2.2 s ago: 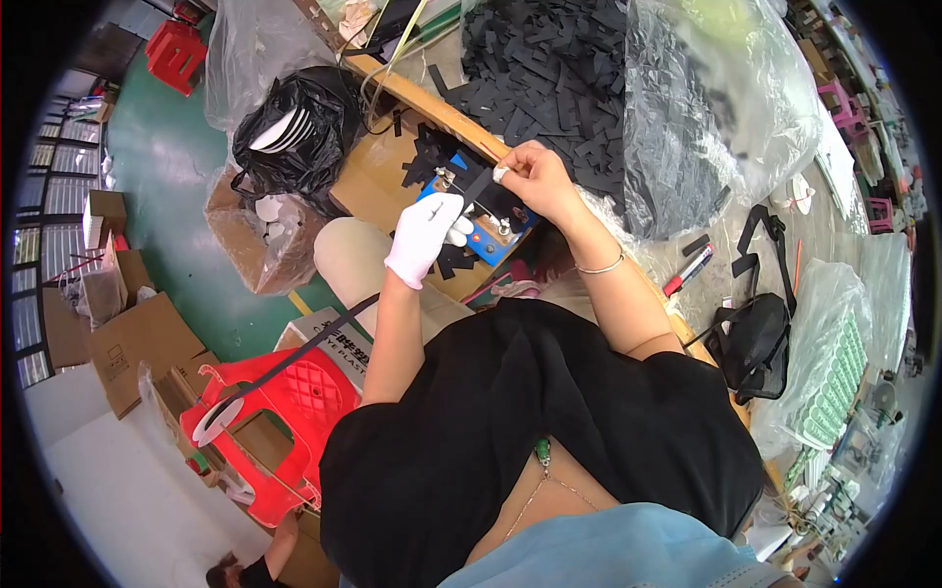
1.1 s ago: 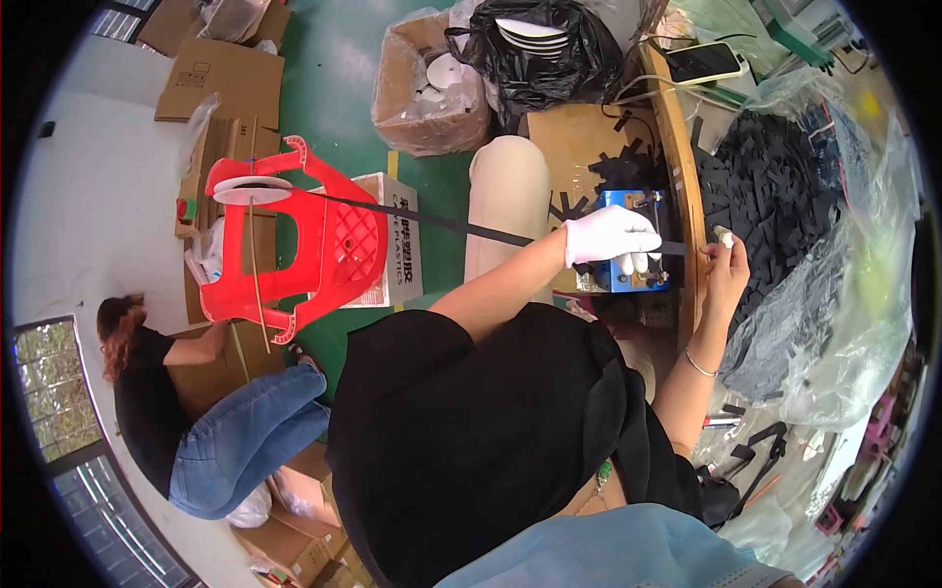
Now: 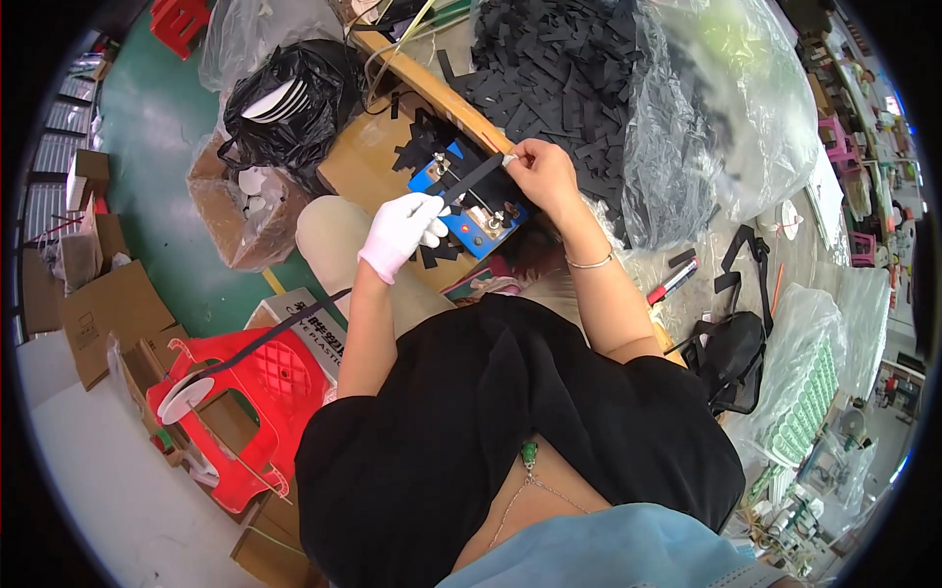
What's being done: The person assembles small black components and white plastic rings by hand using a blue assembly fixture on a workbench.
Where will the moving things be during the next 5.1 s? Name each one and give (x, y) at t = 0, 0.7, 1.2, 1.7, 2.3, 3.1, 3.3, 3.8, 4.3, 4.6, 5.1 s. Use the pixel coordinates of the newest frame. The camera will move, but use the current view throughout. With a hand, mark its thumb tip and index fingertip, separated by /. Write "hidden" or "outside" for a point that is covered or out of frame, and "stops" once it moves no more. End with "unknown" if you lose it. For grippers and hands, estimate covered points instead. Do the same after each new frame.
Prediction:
left hand: (441, 203)/(447, 214) (445, 200)/(453, 209) (456, 197)/(462, 206) (439, 198)/(444, 212) (459, 194)/(469, 204) (455, 195)/(464, 202) (464, 196)/(471, 201) (443, 201)/(451, 211) (434, 199)/(442, 210) (437, 204)/(447, 213) (457, 191)/(465, 198)
right hand: (513, 162)/(516, 163) (508, 165)/(513, 163) (510, 166)/(513, 162) (510, 161)/(515, 161) (515, 158)/(528, 159) (564, 145)/(575, 109) (509, 180)/(507, 182) (510, 161)/(514, 160) (510, 158)/(514, 158) (507, 169)/(510, 160) (498, 169)/(502, 170)

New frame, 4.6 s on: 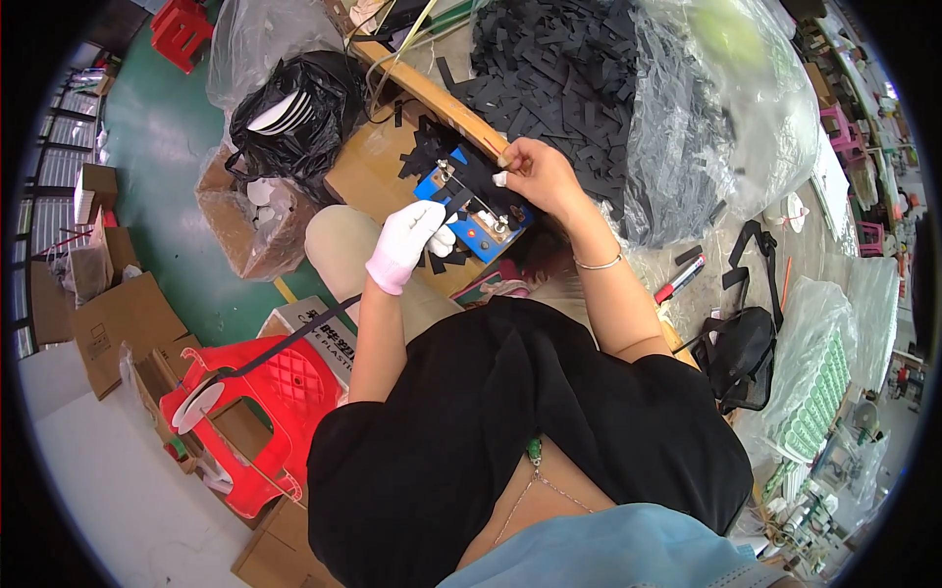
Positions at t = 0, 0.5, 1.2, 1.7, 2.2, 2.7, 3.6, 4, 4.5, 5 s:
left hand: (440, 211)/(451, 219) (458, 197)/(467, 204) (446, 202)/(454, 215) (458, 194)/(469, 204) (457, 193)/(468, 203) (470, 194)/(479, 204) (445, 208)/(453, 220) (455, 198)/(465, 206) (443, 208)/(452, 218) (439, 209)/(447, 222)
right hand: (507, 173)/(510, 164) (498, 173)/(502, 174) (508, 164)/(513, 163) (501, 172)/(497, 167) (616, 107)/(603, 98) (503, 182)/(502, 182) (509, 164)/(515, 161) (494, 178)/(495, 179) (510, 167)/(516, 166) (507, 166)/(514, 161)

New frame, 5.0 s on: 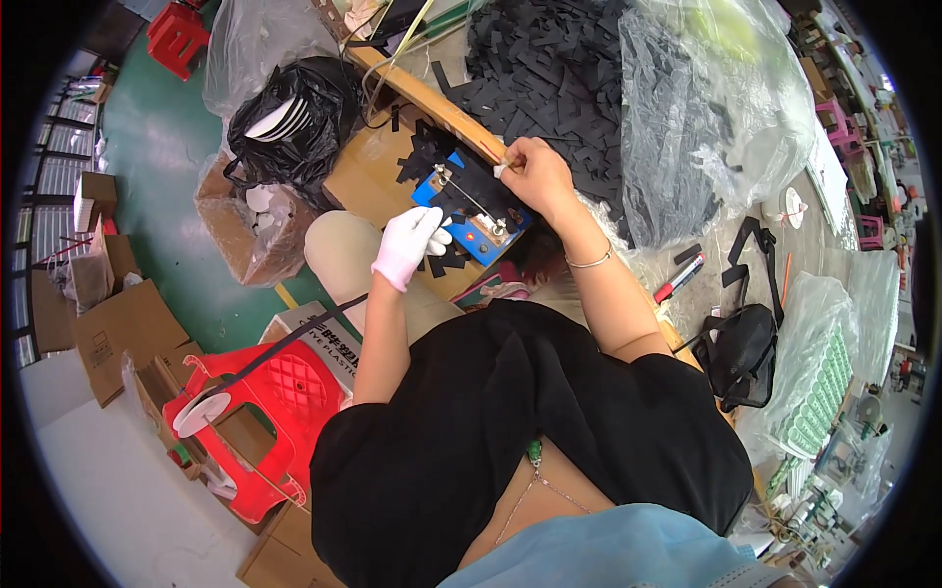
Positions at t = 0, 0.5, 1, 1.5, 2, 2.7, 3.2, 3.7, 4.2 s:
left hand: (439, 212)/(447, 225) (459, 193)/(468, 202) (437, 212)/(444, 223) (439, 208)/(452, 217) (447, 198)/(458, 207) (455, 201)/(466, 209) (438, 210)/(448, 218) (438, 207)/(445, 217) (453, 196)/(462, 204)
right hand: (506, 168)/(514, 164) (496, 178)/(497, 180) (509, 166)/(514, 164) (498, 171)/(506, 169) (508, 165)/(510, 167) (502, 180)/(500, 180) (510, 167)/(515, 166) (508, 165)/(513, 164) (492, 185)/(492, 182)

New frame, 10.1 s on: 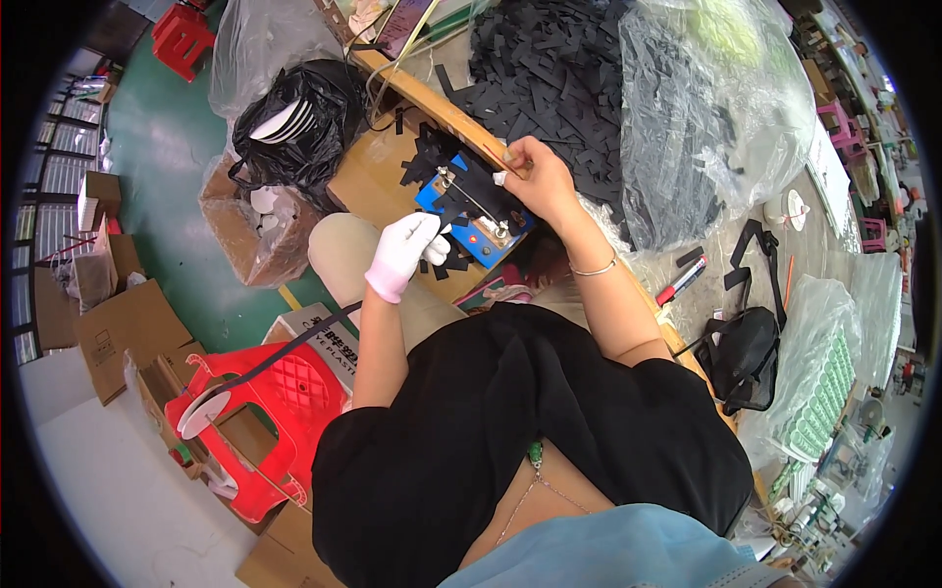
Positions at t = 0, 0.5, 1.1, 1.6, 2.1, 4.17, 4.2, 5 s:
long black fabric ribbon: (343, 312) (349, 305) (340, 314) (308, 334) (319, 342) (350, 310) stops
left hand: (434, 220)/(444, 230) (453, 207)/(462, 213) (438, 216)/(445, 222) (424, 232)/(435, 239) (432, 244)/(444, 250) (447, 211)/(453, 221) (447, 211)/(453, 222) (468, 206)/(477, 212)
right hand: (507, 172)/(514, 162) (498, 183)/(500, 185) (508, 162)/(516, 160) (596, 112)/(611, 101) (596, 131)/(619, 115) (515, 167)/(519, 166) (515, 167)/(519, 166) (514, 168)/(510, 176)

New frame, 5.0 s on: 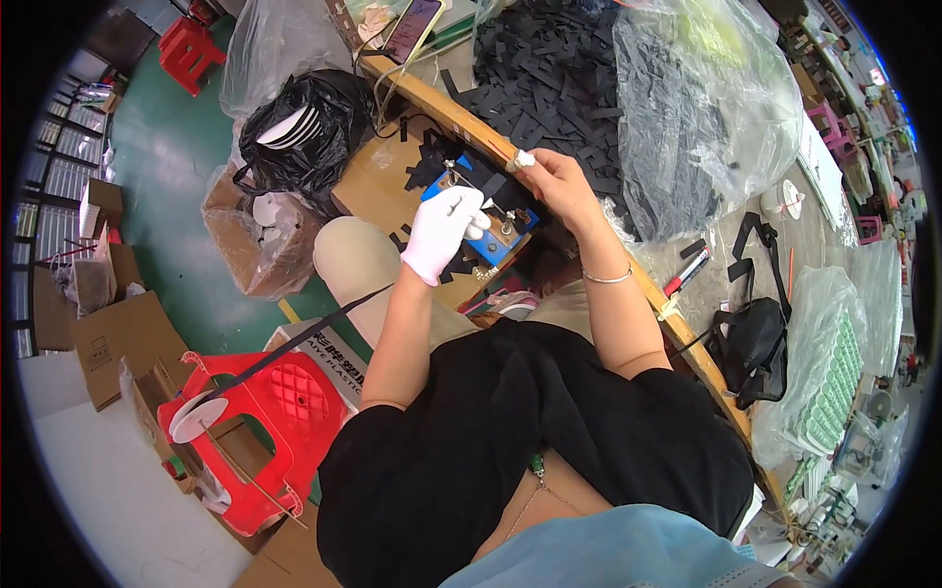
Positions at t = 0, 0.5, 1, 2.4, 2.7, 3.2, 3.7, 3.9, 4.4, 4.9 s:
left hand: (477, 197)/(485, 204) (481, 206)/(487, 210) (480, 211)/(487, 214) (479, 210)/(485, 213) (462, 210)/(468, 217) (451, 207)/(457, 219) (463, 196)/(472, 203) (470, 194)/(478, 202) (450, 204)/(457, 215) (454, 200)/(465, 212)
right hand: (520, 162)/(517, 171) (514, 184)/(514, 185) (510, 187)/(510, 186) (516, 194)/(514, 193) (521, 170)/(524, 169) (520, 165)/(525, 163) (505, 171)/(502, 177) (505, 175)/(506, 178) (517, 162)/(522, 162) (514, 162)/(523, 154)

